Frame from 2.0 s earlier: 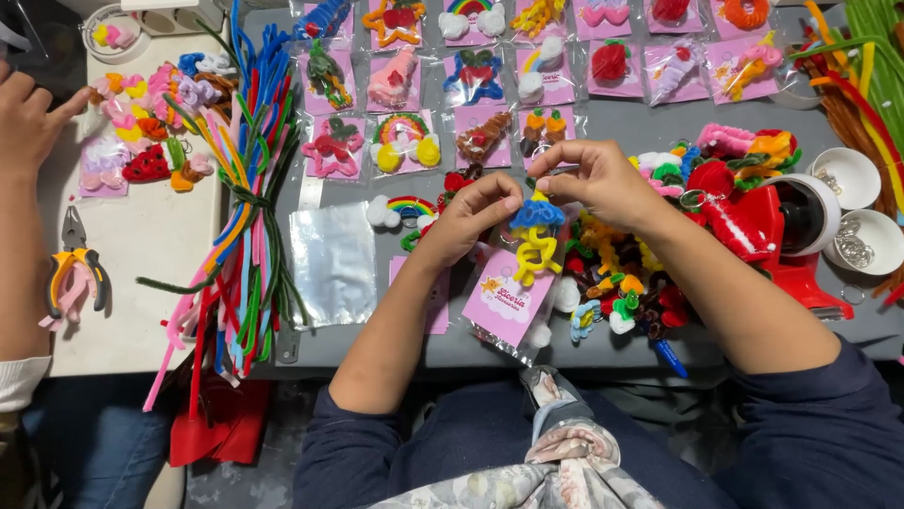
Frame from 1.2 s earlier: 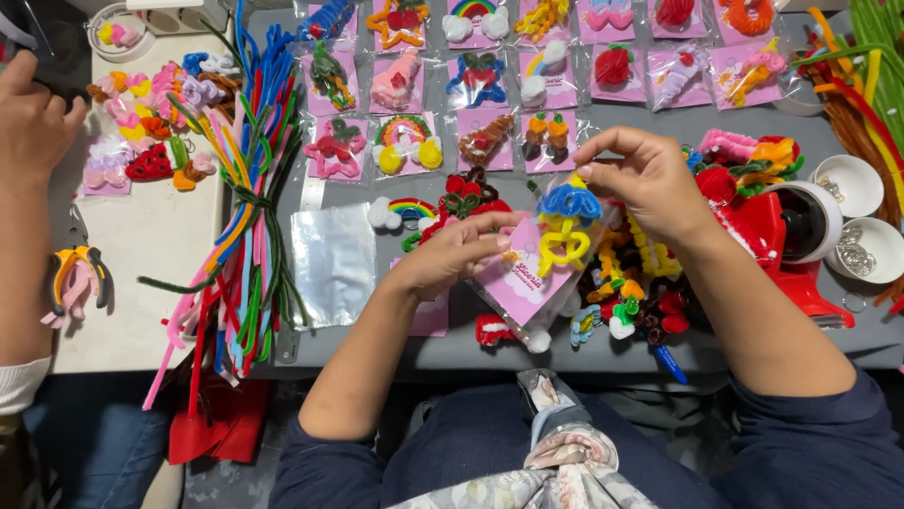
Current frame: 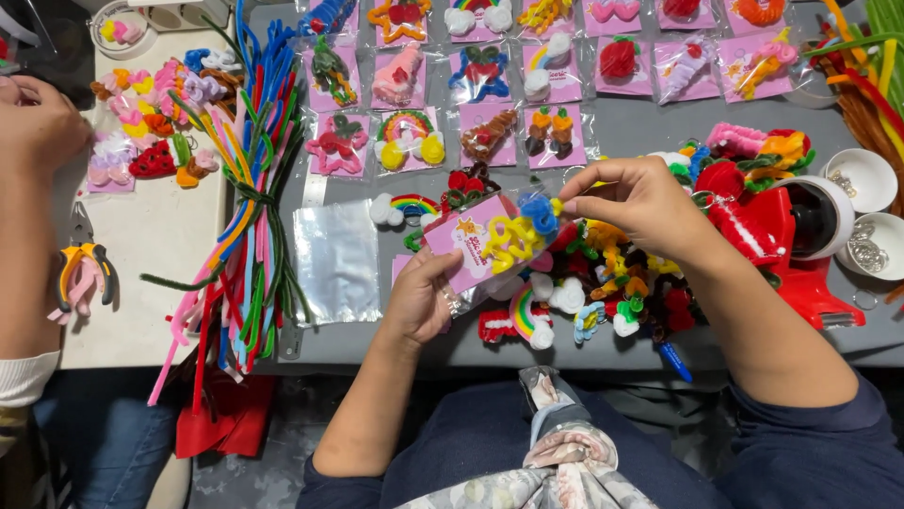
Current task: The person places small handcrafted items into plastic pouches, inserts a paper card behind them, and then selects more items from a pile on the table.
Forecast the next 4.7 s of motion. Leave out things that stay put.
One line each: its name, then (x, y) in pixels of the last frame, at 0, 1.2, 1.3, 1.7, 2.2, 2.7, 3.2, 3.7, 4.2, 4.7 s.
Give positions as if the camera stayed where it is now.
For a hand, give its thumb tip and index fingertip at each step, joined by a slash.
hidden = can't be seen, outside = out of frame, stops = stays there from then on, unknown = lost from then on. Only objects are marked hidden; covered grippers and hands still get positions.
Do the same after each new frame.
clear pouch with blue and yellow jellyfish charm and pink card: (500, 243) (503, 245) (505, 247) (506, 256) (509, 264) stops
left hand: (462, 249)/(469, 233) (461, 251)/(469, 227) (459, 246)/(468, 223) (447, 227)/(491, 215) (450, 233)/(493, 213) (459, 235)/(508, 233) (471, 257)/(500, 237) (472, 287)/(497, 246) (469, 265)/(497, 240) (463, 239)/(506, 234)
right hand: (570, 209)/(562, 196) (570, 204)/(553, 203) (562, 220)/(549, 205) (551, 241)/(546, 230) (551, 259)/(536, 240) (556, 261)/(540, 245) (561, 253)/(546, 242) (567, 252)/(549, 241) (566, 253)/(549, 240) (557, 255)/(545, 250)

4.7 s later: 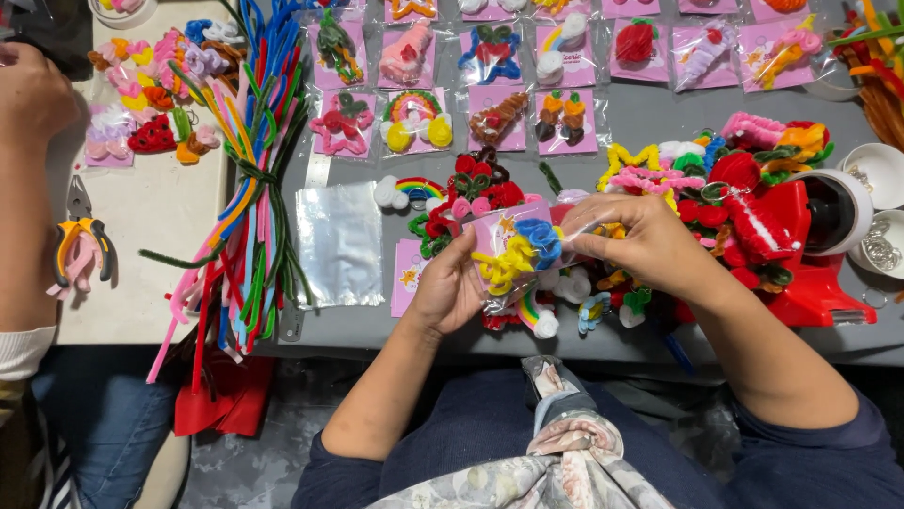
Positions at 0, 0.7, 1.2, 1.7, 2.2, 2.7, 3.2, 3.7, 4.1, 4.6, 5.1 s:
clear pouch with blue and yellow jellyfish charm and pink card: (523, 250) (516, 246) (527, 239) (545, 268) (542, 259) (556, 261) (564, 217) (555, 235) (547, 262) (569, 208) (560, 229)
left hand: (471, 224)/(514, 221) (456, 224)/(502, 213) (458, 230)/(497, 212) (532, 241)/(529, 225) (516, 211)/(519, 206) (524, 203)/(529, 198) (528, 169)/(536, 168) (511, 218)/(517, 210) (500, 234)/(506, 238) (517, 216)/(524, 211) (514, 245)/(522, 246)
right hand: (567, 244)/(555, 239) (627, 198)/(598, 201) (611, 240)/(608, 239) (609, 244)/(609, 238) (603, 228)/(622, 188) (622, 220)/(641, 192) (644, 182)/(643, 172) (619, 229)/(614, 226) (612, 237)/(603, 245) (627, 225)/(628, 216) (616, 256)/(610, 255)

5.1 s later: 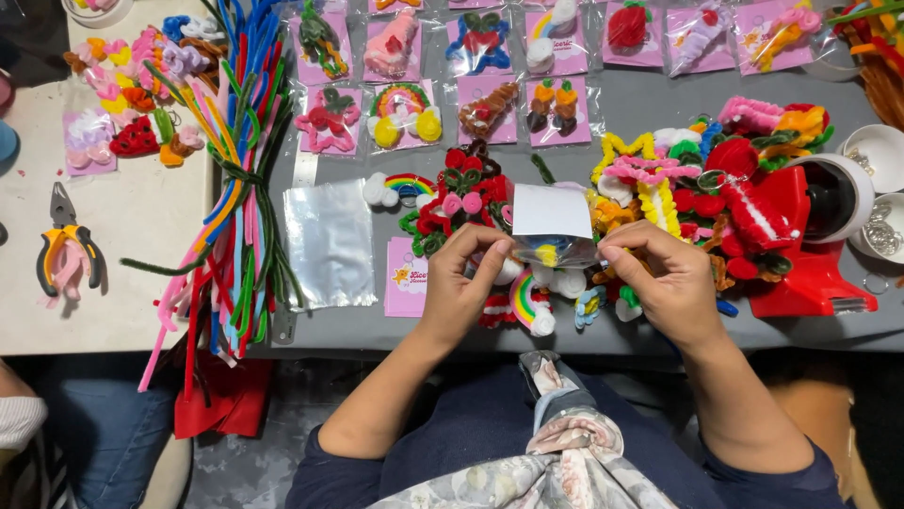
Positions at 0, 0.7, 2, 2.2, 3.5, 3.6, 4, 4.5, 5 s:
piece of clear tape: hidden hidden hidden hidden (842, 294) (842, 295) (860, 306) (846, 313) (805, 334)
right hand: (608, 251)/(602, 251) (600, 243)/(592, 250) (594, 247)/(594, 255) (596, 247)/(598, 253) (856, 296)/(854, 287) (853, 294)/(853, 289) (872, 314)/(876, 307) (862, 326)/(860, 318) (808, 343)/(803, 340)

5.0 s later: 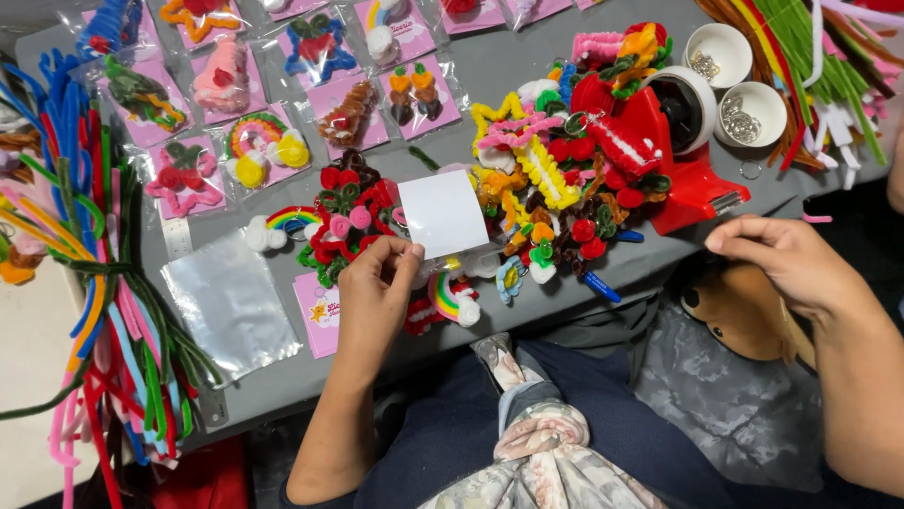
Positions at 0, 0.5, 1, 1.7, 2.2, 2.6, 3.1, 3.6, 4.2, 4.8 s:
clear pouch with blue and yellow jellyfish charm and pink card: (444, 218) (443, 217) (440, 217) (437, 220) (437, 220) (438, 223) (426, 217) (398, 188) (412, 167) (398, 173)
piece of clear tape: (708, 238) (509, 250) (451, 251) (448, 240) hidden hidden hidden hidden hidden hidden
left hand: (417, 251)/(420, 264) (416, 247)/(418, 267) (416, 246)/(422, 257) (414, 249)/(420, 258) (410, 250)/(417, 260) (411, 252)/(418, 260) (390, 232)/(381, 226) (350, 154)/(351, 153) (315, 124)/(353, 118) (337, 142)/(356, 113)
right hand: (711, 245)/(708, 243) (521, 250)/(521, 241) (453, 250)/(453, 241) (447, 244)/(454, 228) (442, 231)/(461, 190) (469, 221)/(451, 227) (472, 240)/(465, 230) (447, 165)/(436, 164) (425, 103)/(426, 105) (438, 209)/(395, 104)

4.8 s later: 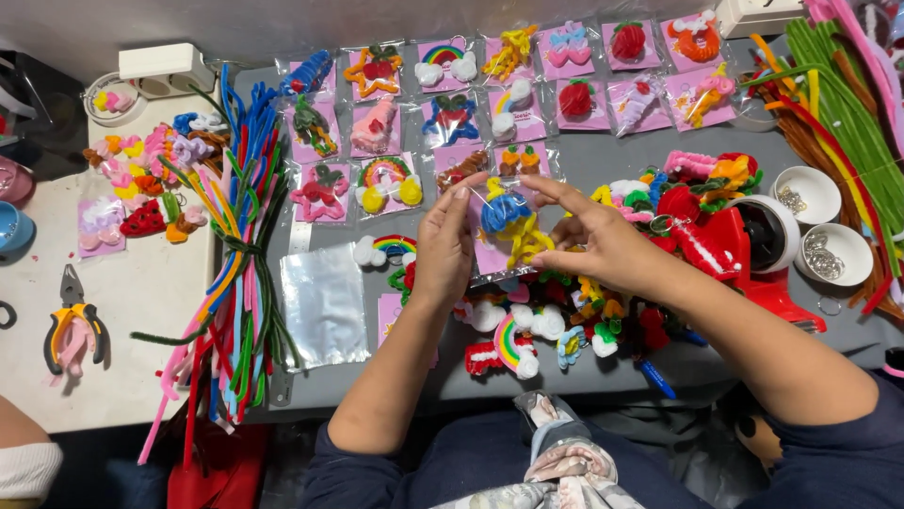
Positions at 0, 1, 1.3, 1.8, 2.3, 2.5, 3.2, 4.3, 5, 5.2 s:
clear pouch with blue and yellow jellyfish charm and pink card: (507, 226) (533, 263) (535, 268) (532, 270) (533, 225) (539, 228) (554, 231) (620, 114) (591, 155) (588, 160)
left hand: (465, 191)/(483, 172) (480, 223)/(503, 228) (482, 222)/(495, 248) (479, 225)/(490, 251) (549, 280)/(542, 273) (545, 276)/(545, 282) (549, 287)/(534, 274) (420, 326)/(421, 311) (428, 338)/(431, 325) (429, 337)/(432, 325)
right hand: (536, 263)/(524, 173) (566, 210)/(542, 219) (571, 213)/(545, 238) (569, 215)/(544, 235) (603, 190)/(575, 193) (603, 187)/(579, 196) (609, 199)/(594, 195) (671, 80)/(663, 76) (622, 119)/(614, 125) (615, 124)/(606, 133)

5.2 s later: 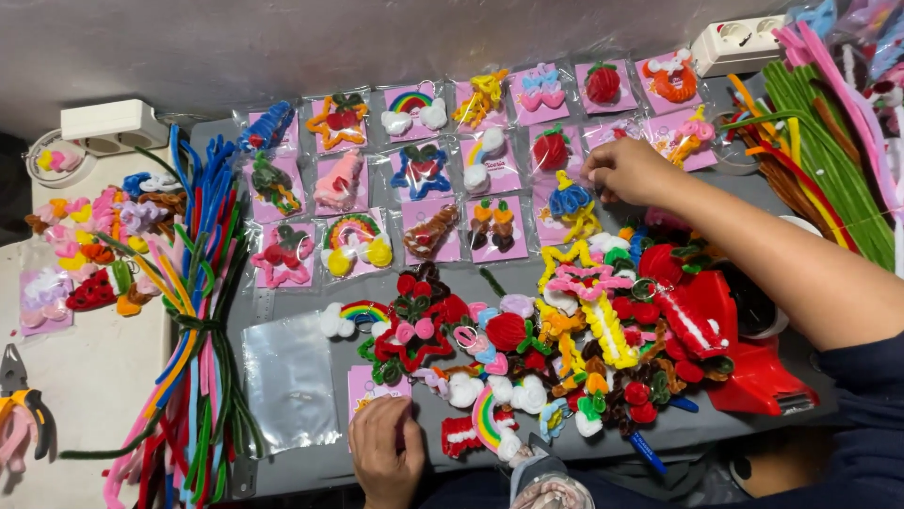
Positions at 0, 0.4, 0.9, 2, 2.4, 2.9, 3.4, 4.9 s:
pink pipe-cleaner charm: (668, 222) hidden hidden (666, 215) (662, 224) (663, 231) (673, 232) (623, 259)
orange pipe-cleaner flower charm: (716, 232) (716, 232) (716, 232) (716, 232) (716, 232) (716, 232) (716, 232) (707, 290)
right hand: (593, 173)/(584, 181) (544, 204)/(544, 169) (538, 223)/(530, 183) (671, 217)/(674, 183) (682, 234)/(665, 210) (692, 244)/(671, 224) (702, 199)/(691, 182) (620, 272)/(623, 255)

